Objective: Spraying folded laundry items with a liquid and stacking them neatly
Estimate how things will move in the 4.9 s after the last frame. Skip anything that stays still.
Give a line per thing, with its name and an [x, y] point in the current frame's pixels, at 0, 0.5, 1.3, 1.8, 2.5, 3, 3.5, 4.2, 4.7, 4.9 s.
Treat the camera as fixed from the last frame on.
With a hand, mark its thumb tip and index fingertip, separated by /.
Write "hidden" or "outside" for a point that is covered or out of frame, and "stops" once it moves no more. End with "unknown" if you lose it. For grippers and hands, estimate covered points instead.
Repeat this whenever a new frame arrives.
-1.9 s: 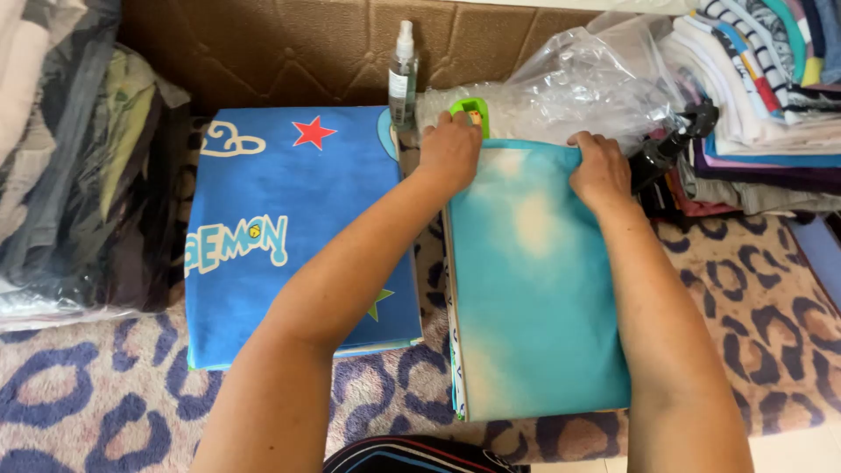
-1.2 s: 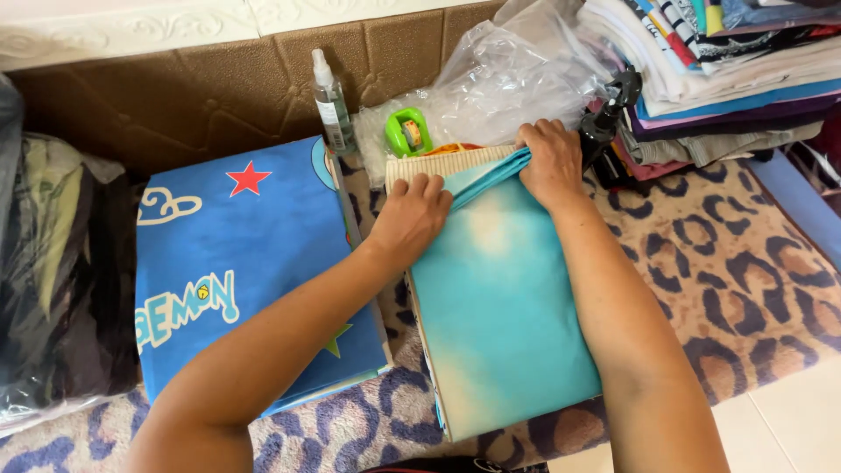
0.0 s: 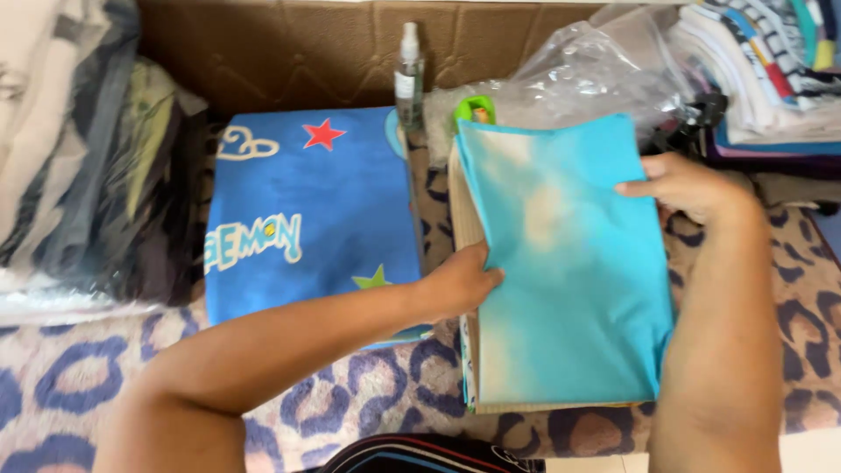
turquoise tie-dye folded cloth: [565, 263] [377, 189] [305, 226] [311, 222] stops
small clear spray bottle: [409, 81] [409, 81] [409, 81] [409, 81] [409, 81] [409, 81] [409, 81] [420, 85] [390, 283] [388, 284]
left hand: [504, 274]/[500, 262] [260, 204]/[268, 126] [224, 228]/[206, 179] [229, 173]/[216, 135] [297, 98]/[263, 63] [301, 155]/[268, 125] [190, 150]/[200, 127] [176, 150]/[215, 139] [162, 161]/[212, 148] [156, 163]/[206, 152]
right hand: [621, 193]/[613, 192] [500, 52]/[485, 18] [384, 158]/[381, 139] [385, 149]/[373, 113] [325, 97]/[332, 56] [327, 147]/[347, 119] [391, 81]/[424, 47] [403, 55]/outside [346, 277]/[331, 231] [342, 275]/[332, 232]

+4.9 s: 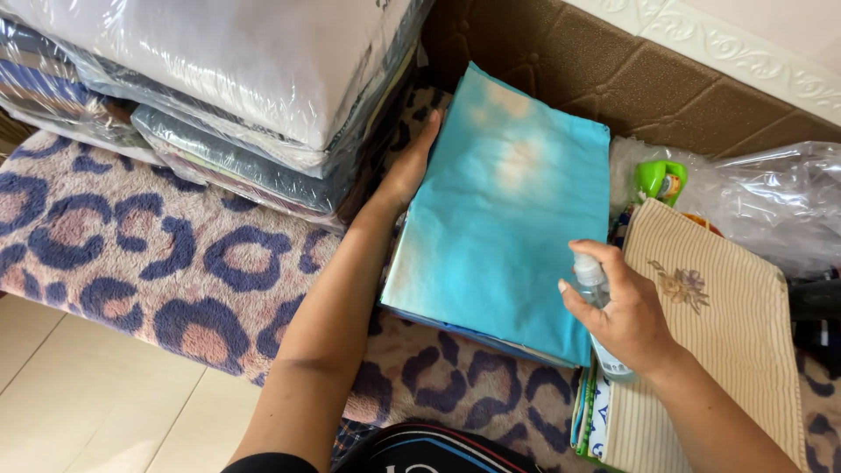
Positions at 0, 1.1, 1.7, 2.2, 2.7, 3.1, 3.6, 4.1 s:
beige striped floral folded cloth: [710, 335] [710, 335] [710, 335] [694, 362] [721, 391] [718, 371] [729, 364] [779, 367]
small clear spray bottle: [602, 315] [639, 107] [624, 114] stops
left hand: [434, 112]/[443, 113] [440, 109]/[447, 110] [618, 215]/[609, 160] [657, 214]/[662, 204] [696, 322]/[705, 318] [679, 234]/[671, 205] [689, 243]/[665, 232] [702, 305]/[720, 265]
right hand: [560, 287]/[578, 246] [613, 101]/[660, 82] [759, 282]/[777, 265] [762, 284]/[772, 262] [770, 273]/[797, 270] [804, 292]/[828, 284] outside/[832, 289] outside

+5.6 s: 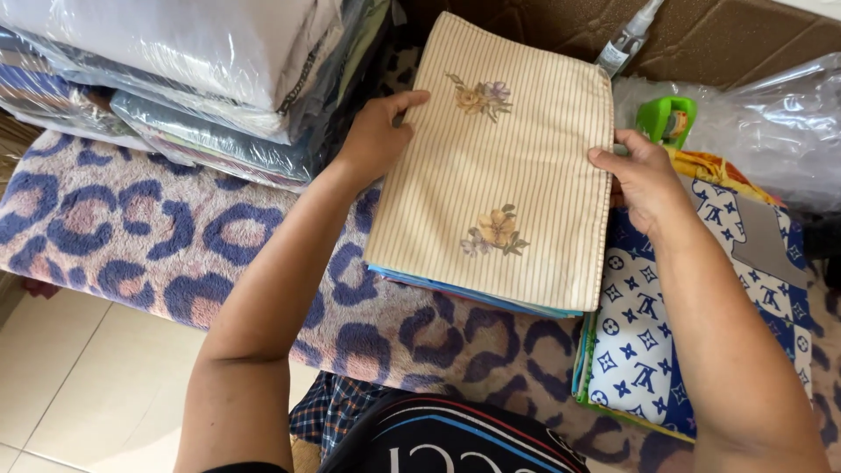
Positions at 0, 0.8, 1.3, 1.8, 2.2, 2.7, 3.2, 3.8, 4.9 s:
small clear spray bottle: [626, 42] [626, 42] [626, 42] [626, 42] [631, 34] [651, 94] [599, 259] [638, 77] [616, 54]
left hand: [406, 129]/[423, 96] [548, 6]/outside [499, 95]/[473, 50] [512, 168]/[498, 108] [424, 70]/[422, 52] [405, 71]/[429, 61] [403, 78]/[424, 90] [405, 78]/[423, 91] [596, 177]/[578, 126]
right hand: [592, 151]/[593, 138] [566, 35]/outside [529, 93]/[557, 66] [612, 59]/[675, 24] [604, 44]/[648, 26] [656, 71]/outside [549, 231]/[554, 181] [617, 48]/outside [700, 193]/[709, 187]

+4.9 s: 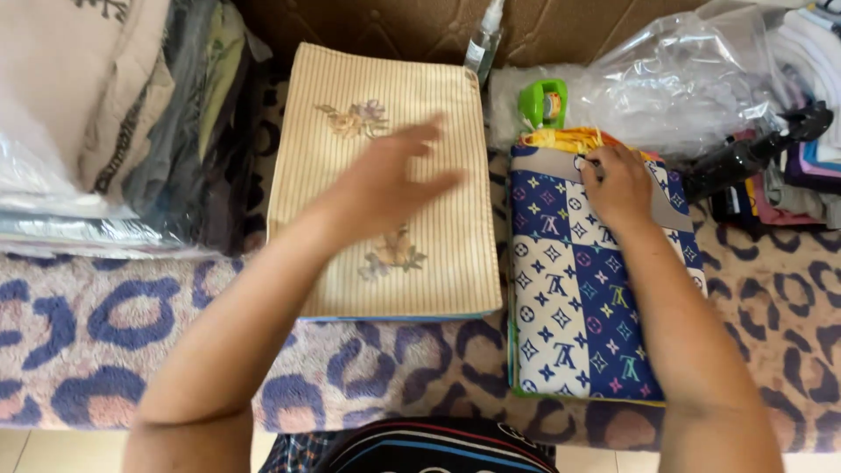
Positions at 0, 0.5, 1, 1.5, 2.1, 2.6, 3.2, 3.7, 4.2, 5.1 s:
blue and white monogram folded cloth: [598, 276] [604, 277] [597, 274] [612, 265] [659, 272] [657, 281] [655, 297] [647, 256] [649, 253] [662, 288]
left hand: [454, 185]/[434, 138] [550, 198]/[517, 174] [599, 249]/[555, 195] [591, 287]/[565, 247] [610, 248]/[622, 242] [596, 242]/[624, 245] [601, 286]/[583, 263] [585, 269]/[549, 249] [597, 244]/[554, 219] [630, 324]/[591, 259]
right hand: [579, 170]/[586, 162] [588, 168]/[594, 159] [611, 157]/[611, 151] [655, 177]/[663, 159] [742, 265]/[730, 251] [729, 247]/[701, 250] [699, 280]/[687, 259] [699, 261]/[686, 240] [703, 231]/[679, 231] [716, 257]/[712, 238]

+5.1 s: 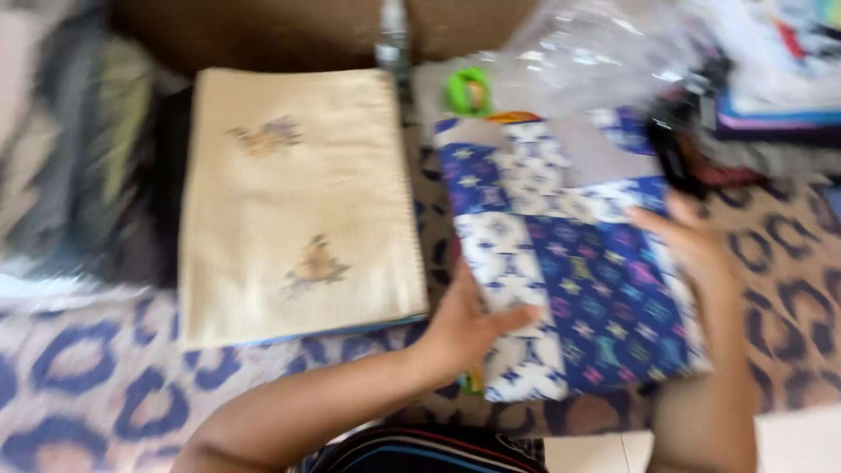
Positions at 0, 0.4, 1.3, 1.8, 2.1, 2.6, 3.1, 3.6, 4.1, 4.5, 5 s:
blue and white monogram folded cloth: [572, 256] [425, 155] [275, 205] stops
small clear spray bottle: [393, 50] [393, 50] [393, 50] [393, 50] [393, 50] [393, 50] [393, 50] [393, 50] [382, 12] [358, 140] [357, 241]
left hand: [527, 303]/[491, 241] [281, 248]/[271, 161] [164, 264]/[141, 210] [173, 136]/[58, 79] [243, 181]/[204, 144] [203, 11]/outside [240, 105]/[200, 80] [155, 143]/[148, 100] [89, 115]/[112, 96] [84, 120]/[118, 101] [64, 124]/[113, 103]
right hand: [637, 211]/[635, 192] [525, 68]/[526, 32] [341, 156]/[341, 132] [254, 105]/[237, 32] [263, 174]/[265, 126] [261, 47]/outside [295, 97]/[321, 66] [345, 41]/outside [371, 3]/outside [327, 114]/[310, 45] [315, 238]/[288, 185]

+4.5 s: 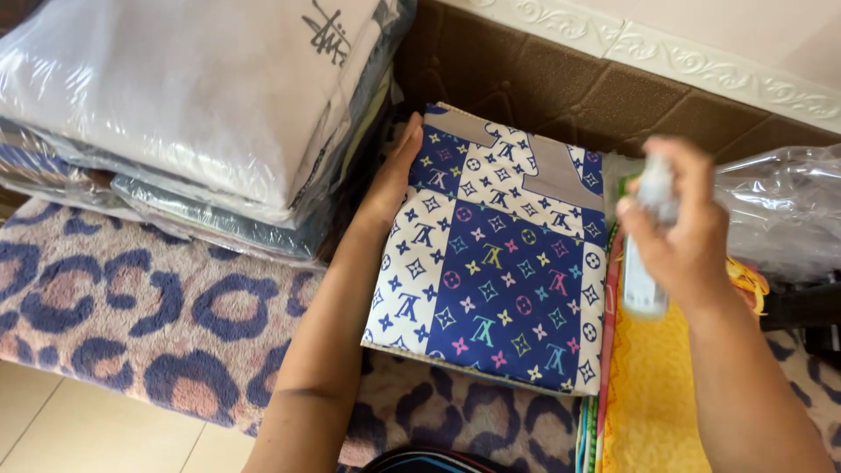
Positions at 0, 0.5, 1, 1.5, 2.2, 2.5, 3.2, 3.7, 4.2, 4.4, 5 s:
yellow and orange folded garment: [664, 381] [664, 381] [664, 381] [664, 381] [664, 381] [664, 381] outside outside outside [830, 393] [822, 391]
small clear spray bottle: [648, 236] [618, 324] [633, 192] [602, 125] [606, 131] stops
left hand: [419, 129]/[418, 115] [412, 128]/[415, 115] [415, 128]/[418, 115] [421, 129]/[421, 115] [639, 349]/[651, 262] [664, 254]/[673, 224] [659, 254]/[676, 242] [696, 254]/[718, 247] [683, 226]/[645, 195] [660, 245]/[627, 195] [651, 268]/[661, 263]
right hand: [624, 203]/[659, 152] [568, 301]/[578, 251] [611, 177]/[654, 126] [579, 124]/[620, 98] [752, 296]/[764, 282] [717, 281]/[752, 266] [739, 281]/[752, 259] [756, 283]/[765, 263] [758, 271]/[779, 254] [743, 279]/[775, 262] [749, 297]/[745, 281]

